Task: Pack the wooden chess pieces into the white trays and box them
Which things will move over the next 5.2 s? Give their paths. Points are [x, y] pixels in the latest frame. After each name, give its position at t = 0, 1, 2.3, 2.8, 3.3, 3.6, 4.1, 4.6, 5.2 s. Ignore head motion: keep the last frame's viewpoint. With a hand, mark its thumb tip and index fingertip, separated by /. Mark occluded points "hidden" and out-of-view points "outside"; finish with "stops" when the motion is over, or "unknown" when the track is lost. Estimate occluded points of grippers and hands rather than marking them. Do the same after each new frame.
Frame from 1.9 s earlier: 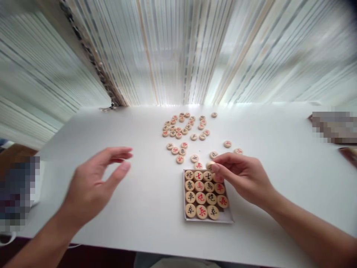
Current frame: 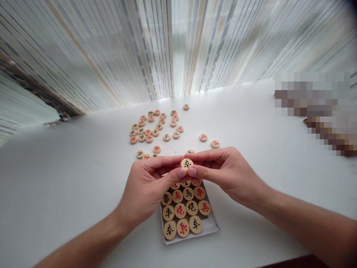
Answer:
round wooden chess piece with black 卒: [187, 165] [187, 169] [188, 168] [188, 170] [189, 172] [193, 175] [190, 177] [188, 173] [187, 168]
left hand: [193, 172]/[191, 157] [188, 172]/[193, 167] [192, 180]/[192, 160] [191, 180]/[200, 171] [189, 178]/[194, 163] [189, 182]/[202, 167] [192, 185]/[198, 170] [186, 179]/[191, 163] [185, 177]/[185, 164]
right hand: [187, 178]/[180, 156] [182, 182]/[182, 161] [187, 186]/[186, 164] [186, 183]/[192, 175] [187, 190]/[185, 169] [188, 198]/[194, 174] [186, 183]/[192, 179] [187, 180]/[183, 166] [189, 175]/[185, 160]

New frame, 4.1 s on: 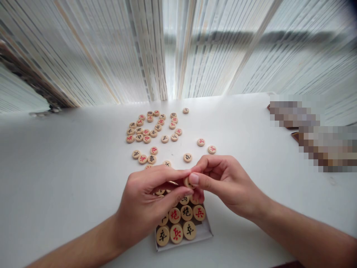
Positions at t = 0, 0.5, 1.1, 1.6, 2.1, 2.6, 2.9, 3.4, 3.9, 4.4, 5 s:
round wooden chess piece with black 卒: [190, 182] [188, 177] [186, 173] [186, 174] [184, 171] [184, 172] [184, 172] [184, 172] [185, 174] [187, 179] [189, 180]
left hand: [190, 189]/[198, 175] [184, 183]/[192, 167] [183, 181]/[186, 169] [186, 182]/[188, 165] [185, 177]/[188, 162] [184, 178]/[186, 165] [184, 180]/[185, 167] [187, 184]/[185, 168] [188, 184]/[191, 166] [190, 189]/[199, 173] [188, 189]/[198, 170]
right hand: [186, 188]/[191, 184] [187, 185]/[183, 170] [188, 179]/[186, 164] [187, 180]/[181, 161] [188, 180]/[183, 159] [186, 185]/[183, 163] [187, 181]/[186, 168] [185, 187]/[183, 166] [185, 183]/[185, 183] [183, 192]/[187, 186] [189, 178]/[189, 185]

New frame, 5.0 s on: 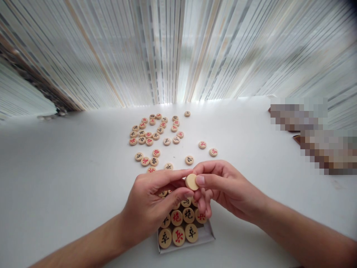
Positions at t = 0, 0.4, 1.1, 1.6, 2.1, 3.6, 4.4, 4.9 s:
round wooden chess piece with black 卒: [192, 182] [195, 186] [195, 187] [194, 185] [186, 177] [206, 233] stops
left hand: [190, 191]/[201, 172] [191, 191]/[203, 180] [192, 194]/[203, 179] [191, 193]/[203, 177] [179, 182]/[187, 177] [180, 186]/[191, 189] stops
right hand: [191, 180]/[192, 187] [188, 197]/[193, 191] [192, 189]/[196, 190] [195, 185]/[195, 188] [185, 192]/[181, 176] [213, 240]/[206, 233] [216, 245]/[211, 245] [213, 246]/[210, 243]

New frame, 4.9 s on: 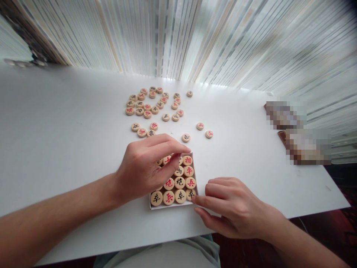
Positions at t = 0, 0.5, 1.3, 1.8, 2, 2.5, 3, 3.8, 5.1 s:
round wooden chess piece with red 兵: [209, 134] [209, 134] [209, 134] [209, 134] [209, 133] [188, 133] [173, 122] [174, 126] [174, 126]
left hand: [179, 151]/[189, 155] [178, 152]/[189, 156] [173, 144]/[186, 148] [150, 119]/[154, 117] [153, 128]/[159, 127] [168, 130]/[170, 131] [176, 122]/[174, 129] [175, 128]/[176, 131] [174, 136]/[177, 121]
right hand: [197, 206]/[195, 205] [198, 207]/[190, 202] [210, 200]/[197, 197] [211, 125]/[211, 125] [206, 135]/[208, 134] [186, 138]/[184, 132] [172, 127]/[169, 118] [169, 131]/[172, 128] [171, 134]/[170, 126]

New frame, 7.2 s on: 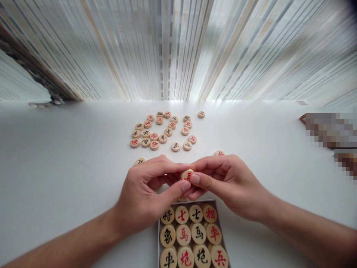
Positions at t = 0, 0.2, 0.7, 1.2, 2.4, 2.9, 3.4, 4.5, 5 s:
left hand: [187, 184]/[196, 167] [185, 177]/[197, 166] [186, 178]/[195, 169] [186, 176]/[188, 164] [190, 182]/[195, 165] [191, 188]/[201, 173] [190, 185]/[201, 168] [184, 180]/[195, 166] [182, 175]/[193, 173]
right hand: [187, 178]/[183, 177] [187, 181]/[182, 172] [184, 193]/[187, 176] [189, 182]/[187, 163] [188, 185]/[187, 169] [185, 193]/[195, 186] [187, 195]/[186, 180] [187, 183]/[180, 173] [186, 194]/[185, 175]

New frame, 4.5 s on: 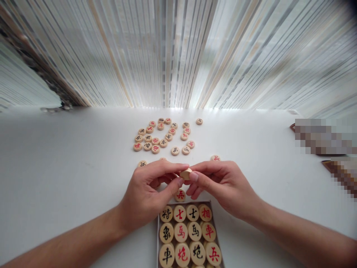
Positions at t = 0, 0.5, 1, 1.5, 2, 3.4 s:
round wooden chess piece with red 兵: [186, 174] [186, 180] [189, 176] [215, 201] outside outside
left hand: [183, 181]/[192, 169] [181, 177]/[190, 174] [181, 178]/[185, 175] [179, 179]/[184, 175] [179, 180]/[185, 176] [178, 181]/[186, 180]
right hand: [185, 183]/[179, 174] [184, 193]/[183, 176] [188, 188]/[185, 176] [209, 213]/[211, 199] outside outside

